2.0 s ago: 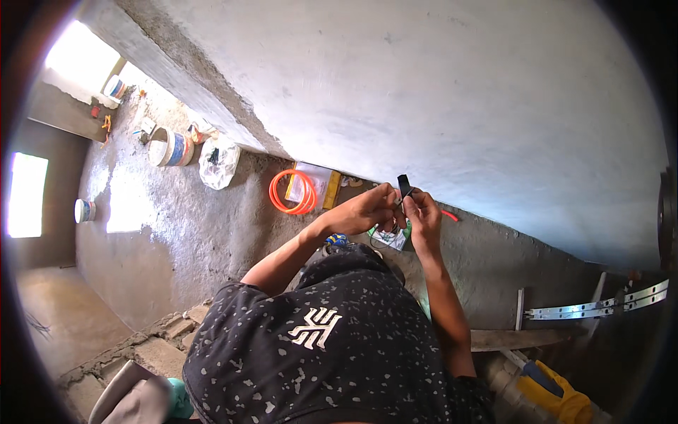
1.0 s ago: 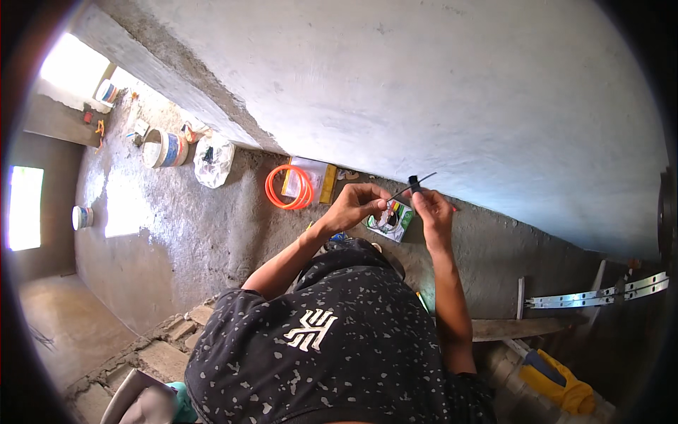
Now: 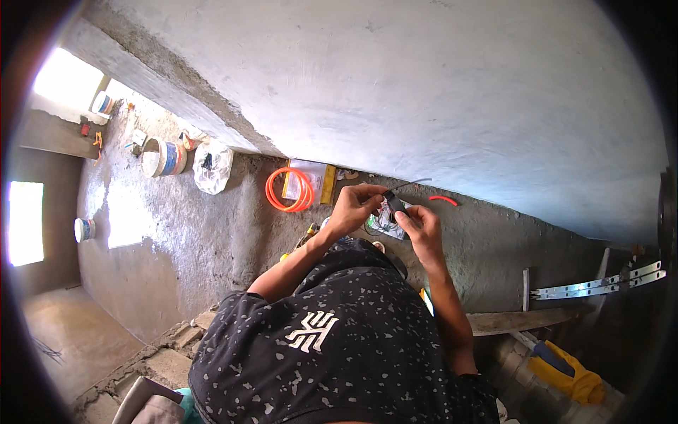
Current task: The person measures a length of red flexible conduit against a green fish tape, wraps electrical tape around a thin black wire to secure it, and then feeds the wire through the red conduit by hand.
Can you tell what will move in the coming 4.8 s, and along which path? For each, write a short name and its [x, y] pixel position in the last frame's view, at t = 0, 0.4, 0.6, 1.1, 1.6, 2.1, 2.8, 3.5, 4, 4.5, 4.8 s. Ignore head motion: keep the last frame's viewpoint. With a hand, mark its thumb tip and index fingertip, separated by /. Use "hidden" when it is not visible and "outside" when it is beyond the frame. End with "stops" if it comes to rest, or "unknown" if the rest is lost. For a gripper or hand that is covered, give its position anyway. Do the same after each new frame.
black electrical tape roll: [395, 205] [402, 196] [395, 211] [403, 201] [393, 201] [387, 273] [432, 217] [430, 227] [421, 237] [438, 223] [442, 212]
thin black wire: [404, 185] [419, 215] [411, 198] [409, 183] [408, 190] [373, 159] [421, 192] [410, 178] [427, 199] [418, 204] [420, 200]
left hand: [383, 199]/[387, 193] [395, 220]/[383, 206] [386, 195]/[369, 188] [387, 191]/[397, 185] [392, 189]/[390, 189] [369, 170]/[369, 174] [417, 208]/[415, 193] [411, 211]/[411, 208] [414, 225]/[416, 219] [403, 220]/[406, 223] [401, 210]/[404, 202]
right hand: [397, 216]/[401, 212] [433, 181]/[422, 195] [450, 195]/[423, 218] [405, 202]/[398, 183] [387, 206]/[390, 189] [400, 288]/[375, 279] [428, 226]/[434, 206] [418, 236]/[437, 205] [408, 251]/[427, 210] [440, 233]/[433, 202] [442, 225]/[439, 193]

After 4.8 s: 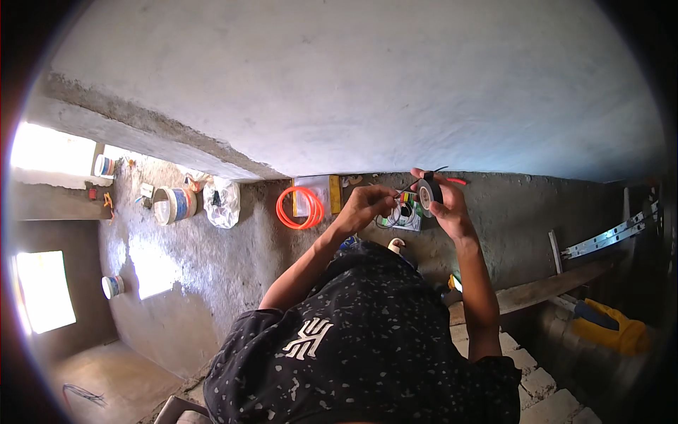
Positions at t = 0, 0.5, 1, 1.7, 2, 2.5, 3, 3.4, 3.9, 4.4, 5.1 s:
black electrical tape roll: [429, 194] [407, 210] [413, 220] [394, 190] [406, 202] [392, 197] [387, 197] [416, 196] [354, 234] [298, 287] hidden
thin black wire: [408, 188] [410, 190] [402, 211] [422, 209] [432, 209] [403, 188] [401, 164] [388, 183] [332, 169] [311, 196] [380, 219]
left hand: [391, 202]/[394, 193] [396, 207]/[399, 196] [395, 212]/[407, 200] [384, 197]/[376, 191] [393, 204]/[400, 193] [391, 186]/[388, 184] [368, 171]/[370, 182] [360, 175]/[372, 214] [314, 179]/[323, 182] [297, 202]/[304, 203] [313, 195]/[305, 201]
right hand: [431, 206]/[423, 176] [402, 227]/[398, 200] [415, 214]/[405, 209] [428, 202]/[395, 215] [405, 207]/[416, 183] [382, 206]/[387, 186] [380, 215]/[376, 189] [413, 207]/[414, 185] [353, 253]/[343, 221] [317, 238]/[313, 207] [393, 216]/[395, 223]

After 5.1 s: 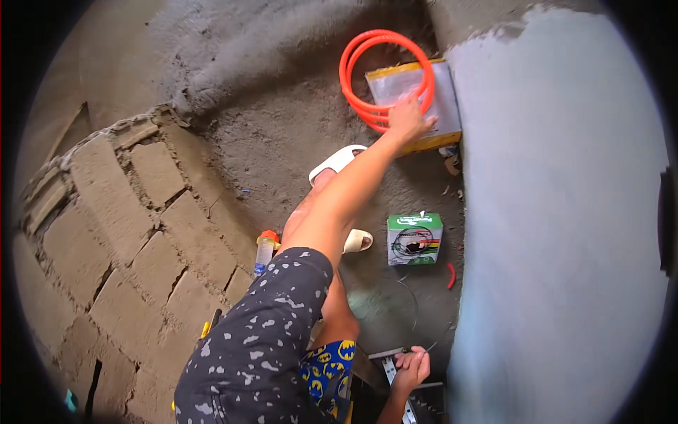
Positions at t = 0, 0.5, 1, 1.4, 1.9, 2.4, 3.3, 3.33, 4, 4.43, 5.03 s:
thin black wire: [414, 307] [458, 298] outside hidden hidden hidden hidden hidden hidden hidden hidden
long red flexible conduit: [386, 82] [420, 88] outside outside outside outside hidden hidden outside outside outside
left hand: [433, 119]/[415, 99] [463, 169]/[465, 161] outside unknown
right hand: [422, 352]/[411, 350] [451, 348]/[440, 338] outside unknown

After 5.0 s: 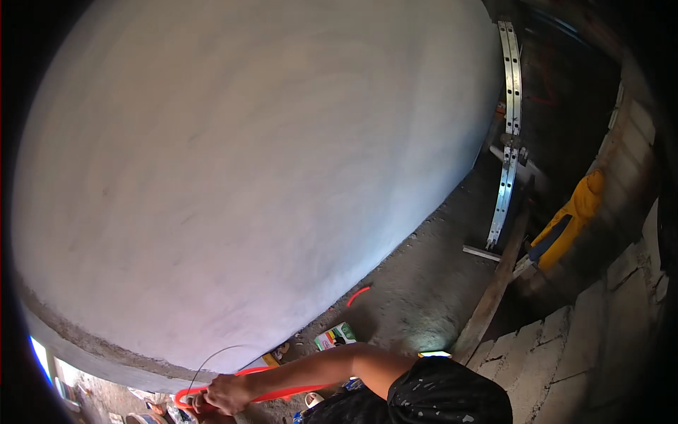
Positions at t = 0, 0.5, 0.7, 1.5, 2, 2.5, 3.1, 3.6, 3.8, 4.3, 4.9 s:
thin black wire: [217, 354] [273, 390] hidden outside outside [214, 415] [220, 415] [262, 347] [257, 339] [276, 327] [253, 350]
long red flexible conduit: [278, 392] outside outside outside [251, 376] [263, 397] [278, 392] [264, 358] [205, 379] [215, 394] [268, 391]
right hand: [224, 407]/[222, 398] [318, 375]/[308, 368] [339, 359]/[333, 352] [405, 369]/[404, 341] [263, 377]/[263, 362] [329, 358]/[325, 343] [329, 359]/[322, 340] [269, 363]/[270, 350] [295, 314]/[296, 313] [308, 282]/[313, 279] [258, 355]/[259, 349]

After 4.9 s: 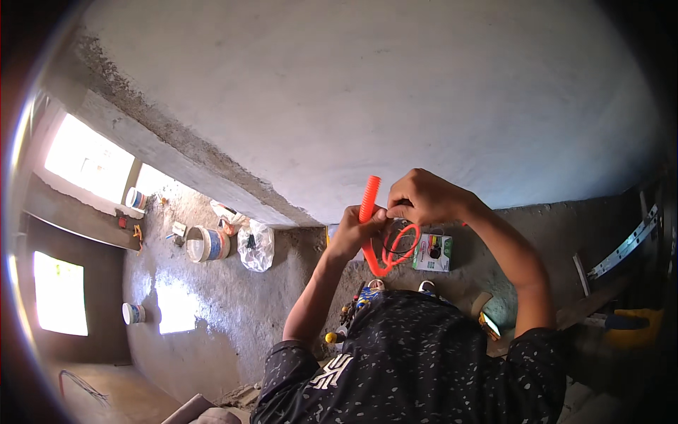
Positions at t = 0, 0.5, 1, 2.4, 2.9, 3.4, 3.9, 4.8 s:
black electrical tape roll: hidden hidden hidden hidden [348, 334] [346, 340] [343, 336] [346, 318]
thin black wire: [390, 210] [379, 218] hidden [355, 187] [331, 198] [329, 189] [316, 196] [324, 210]
long red flexible conduit: [373, 260] [379, 246] [400, 281] [309, 327] stops
left hand: [386, 214]/[388, 225] [374, 203]/[379, 205] [371, 230]/[371, 227] [345, 195]/[352, 193] [323, 200]/[330, 197] [322, 194]/[328, 191] [306, 209]/[317, 200] [319, 213]/[320, 200]
right hand: [394, 218]/[398, 212] [385, 212]/[378, 219] [362, 232]/[363, 203] [404, 287]/[400, 279] [360, 327]/[354, 323] [356, 349]/[344, 345] [355, 342]/[330, 330] [356, 328]/[329, 312]

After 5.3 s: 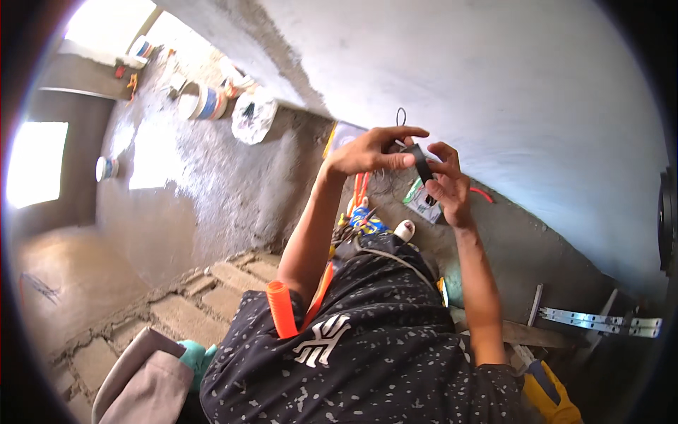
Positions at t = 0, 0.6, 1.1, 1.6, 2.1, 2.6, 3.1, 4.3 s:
black electrical tape roll: [420, 164] [472, 174] [479, 179] [488, 162] [490, 175] [448, 198] [453, 196] [460, 208]
thin black wire: [402, 119] [459, 129] [469, 137] [468, 180] [466, 185] [453, 168] [452, 174] [475, 183]
left hand: [414, 161]/[421, 137] [473, 185]/[467, 154] [462, 163]/[459, 158] [465, 186]/[463, 180] [450, 182]/[450, 182] [441, 190]/[439, 176] [438, 181]/[441, 185] [454, 191]/[459, 183]
right hand: [428, 185]/[426, 170] [463, 197]/[471, 184] [476, 194]/[480, 180] [483, 171]/[472, 166] [492, 171]/[488, 164] [455, 201]/[459, 198] [457, 205]/[460, 199] [473, 189]/[470, 182]

